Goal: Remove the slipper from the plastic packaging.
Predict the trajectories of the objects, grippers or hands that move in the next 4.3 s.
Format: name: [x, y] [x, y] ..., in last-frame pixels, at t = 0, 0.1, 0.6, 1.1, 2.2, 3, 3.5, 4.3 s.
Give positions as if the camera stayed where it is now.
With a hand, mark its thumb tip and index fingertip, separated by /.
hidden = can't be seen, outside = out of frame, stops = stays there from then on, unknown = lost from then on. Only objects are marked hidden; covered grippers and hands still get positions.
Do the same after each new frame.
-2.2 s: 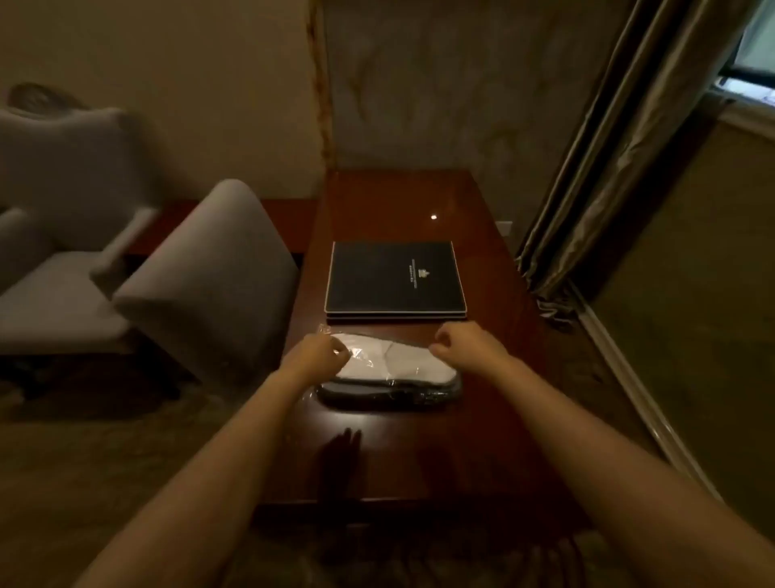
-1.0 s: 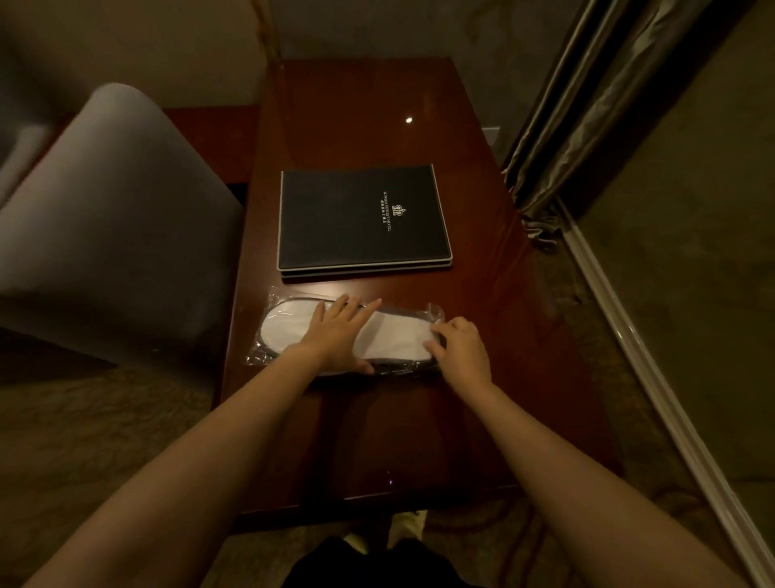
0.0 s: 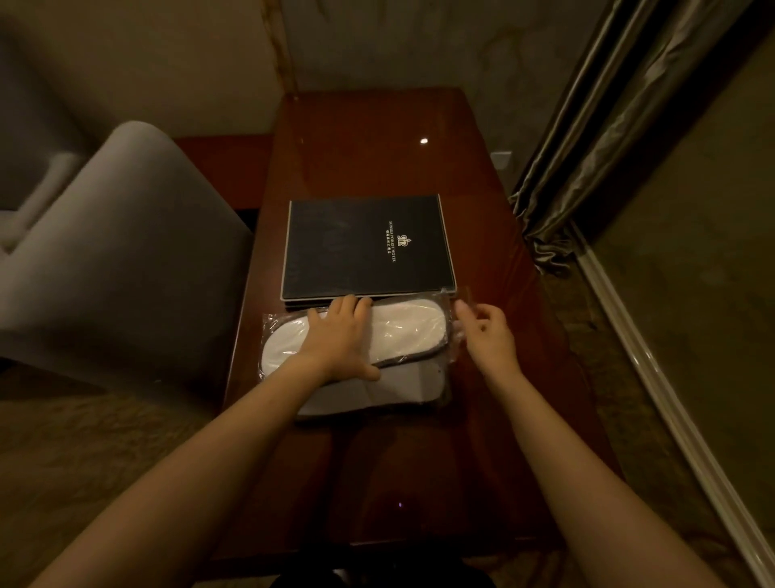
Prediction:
white slipper with dark trim: [357, 336] [353, 332] [338, 319] [364, 324] [408, 275] [464, 167] [393, 255] [380, 261]
clear plastic bag: [360, 335] [355, 331] [338, 319] [351, 324] [376, 269] [333, 254] [343, 278] [327, 279]
clear plastic bag: [372, 393] [372, 393] [372, 393] [372, 393] [372, 393] [372, 393] [372, 393] [356, 386]
left hand: [382, 373]/[372, 298] [377, 367]/[365, 292] [357, 356]/[340, 280] [350, 370]/[347, 284] [328, 292]/[367, 256] [308, 298]/[329, 255] [373, 306]/[362, 279] [378, 416]/[389, 341]
right hand: [459, 305]/[471, 306] [452, 307]/[465, 293] [425, 284]/[430, 268] [424, 299]/[430, 286] [458, 273]/[457, 252] [547, 199]/[547, 171] [434, 271]/[439, 257] [446, 304]/[447, 282]

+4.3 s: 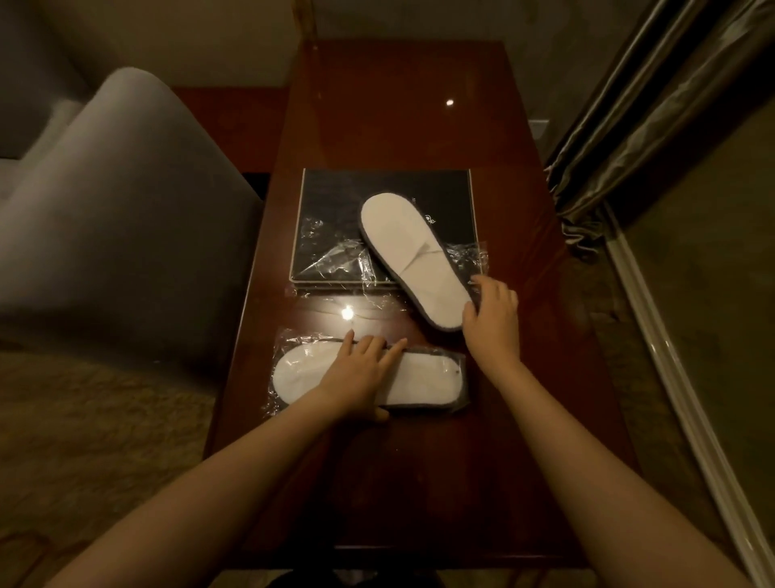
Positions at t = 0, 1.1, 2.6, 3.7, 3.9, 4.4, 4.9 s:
white slipper with dark trim: [415, 258] [415, 258] [415, 258] [415, 258] [415, 258] [415, 258] [435, 257]
stacked pair of white slippers: [368, 376] [341, 331] [354, 353] [467, 323] [484, 280] [494, 243] [499, 256]
clear plastic bag: [366, 376] [351, 324] [347, 347] [331, 345] [329, 350] [328, 368] [328, 368]
left hand: [388, 415]/[404, 335] [365, 368]/[349, 275] [348, 405]/[341, 292] [335, 380]/[327, 298] [332, 405]/[327, 322] [377, 319]/[360, 297] [415, 281]/[400, 278]
right hand: [471, 299]/[474, 275] [504, 286]/[502, 284] [431, 325]/[432, 303] [475, 297]/[479, 297] [505, 266]/[515, 275] [513, 246]/[512, 261] [519, 260]/[517, 271]

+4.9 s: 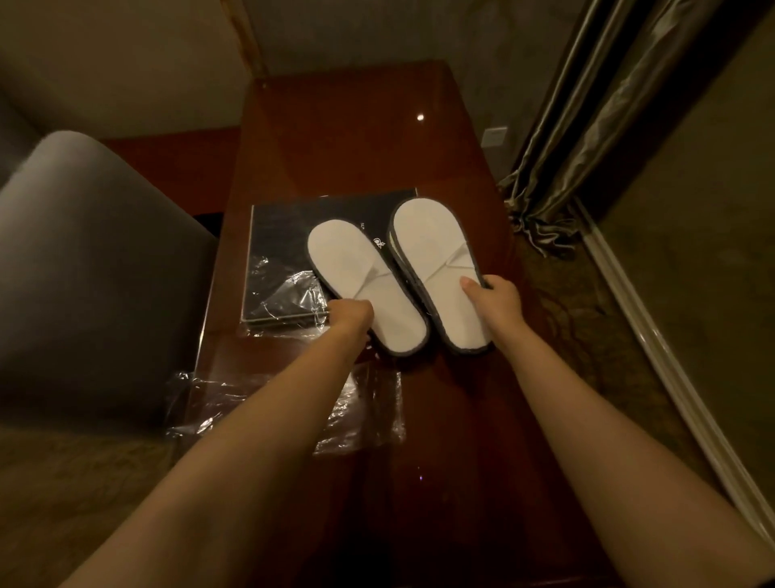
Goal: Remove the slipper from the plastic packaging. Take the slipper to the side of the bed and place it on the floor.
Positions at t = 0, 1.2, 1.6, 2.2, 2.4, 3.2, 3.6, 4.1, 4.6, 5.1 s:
white slipper with dark trim: [367, 285] outside outside outside outside outside outside outside outside outside
stacked pair of white slippers: [441, 274] [67, 305] outside outside outside outside outside outside outside outside
left hand: [365, 307]/[354, 305] outside outside outside outside outside outside outside outside outside
right hand: [462, 276]/[463, 286] [74, 334]/[96, 324] outside outside outside outside outside outside outside outside

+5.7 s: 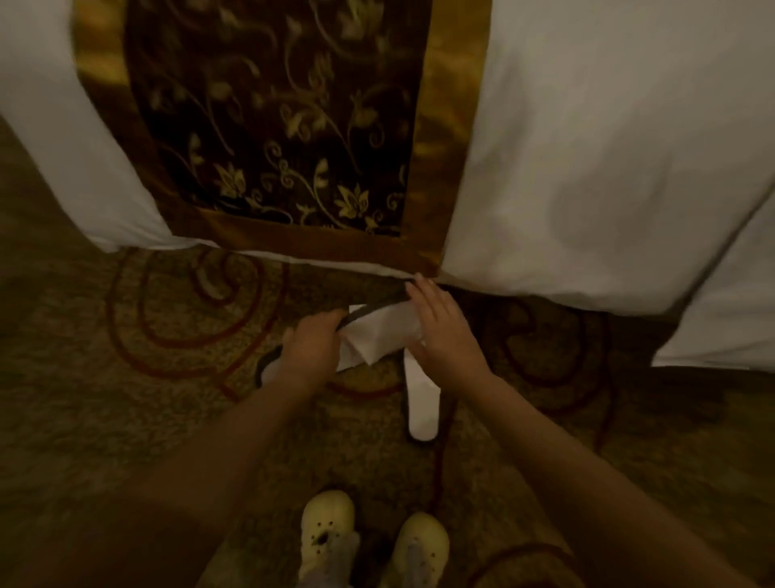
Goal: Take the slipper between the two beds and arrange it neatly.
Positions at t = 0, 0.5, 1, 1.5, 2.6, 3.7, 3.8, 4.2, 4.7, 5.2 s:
white slipper with dark trim: [351, 339] outside hidden hidden outside outside outside outside outside outside
left hand: [334, 326]/[342, 308] outside unknown
right hand: [406, 332]/[410, 278] outside unknown

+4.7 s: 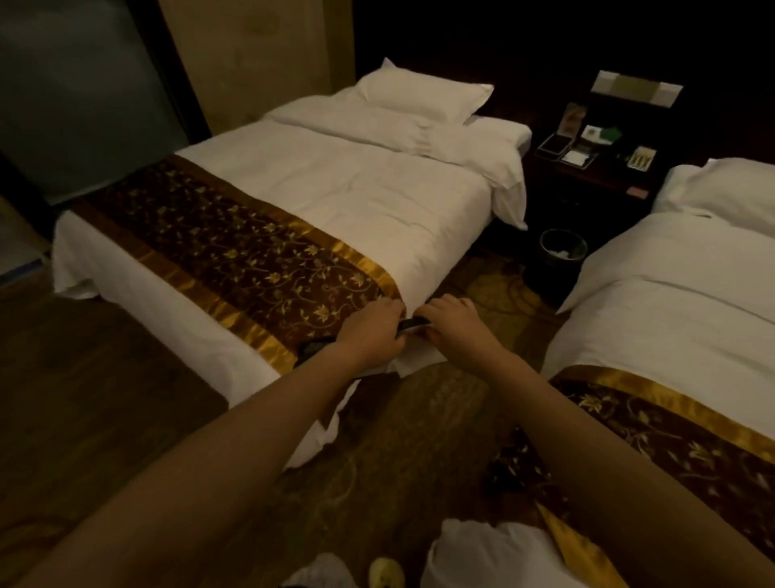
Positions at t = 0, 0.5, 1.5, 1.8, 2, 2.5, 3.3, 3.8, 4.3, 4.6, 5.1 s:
white slipper with dark trim: [394, 349] [424, 246] [501, 260] [488, 313] [485, 329] stops
white slipper with dark trim: hidden [408, 261] [500, 277] [485, 325] [475, 330] [469, 344] [477, 356] [465, 359] stops
left hand: [407, 329]/[401, 321] [438, 221]/[435, 226] [484, 246]/[479, 246] [472, 303]/[468, 304] [472, 318]/[469, 319] [461, 330]/[458, 331] [470, 327]/[464, 332] [448, 339]/[443, 334] [449, 339]/[446, 336] [466, 325]/[467, 318] [461, 327]/[460, 326]
right hand: [419, 323]/[413, 313] [445, 212]/[451, 199] [502, 250]/[512, 242] [487, 306]/[494, 297] [483, 324]/[490, 314] [485, 326]/[488, 317] [480, 351]/[479, 351] [484, 357]/[486, 357] [497, 365]/[498, 367] [504, 352]/[507, 354] [504, 351]/[509, 346]

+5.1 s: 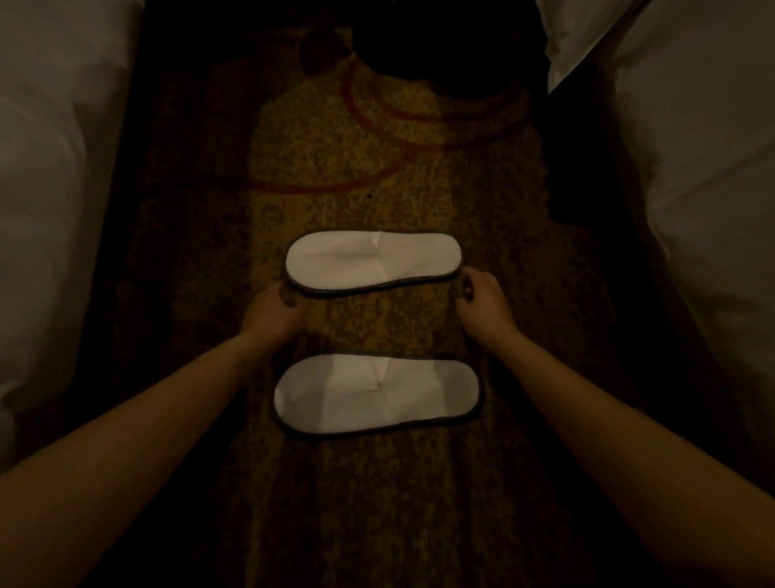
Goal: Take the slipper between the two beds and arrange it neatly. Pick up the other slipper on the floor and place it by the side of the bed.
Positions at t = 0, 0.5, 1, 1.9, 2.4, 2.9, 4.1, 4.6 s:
left hand: [303, 306]/[298, 297] [332, 365]/[309, 339] [347, 346]/[320, 345] unknown
right hand: [460, 296]/[458, 269] [453, 358]/[454, 350] [442, 371]/[465, 343] unknown

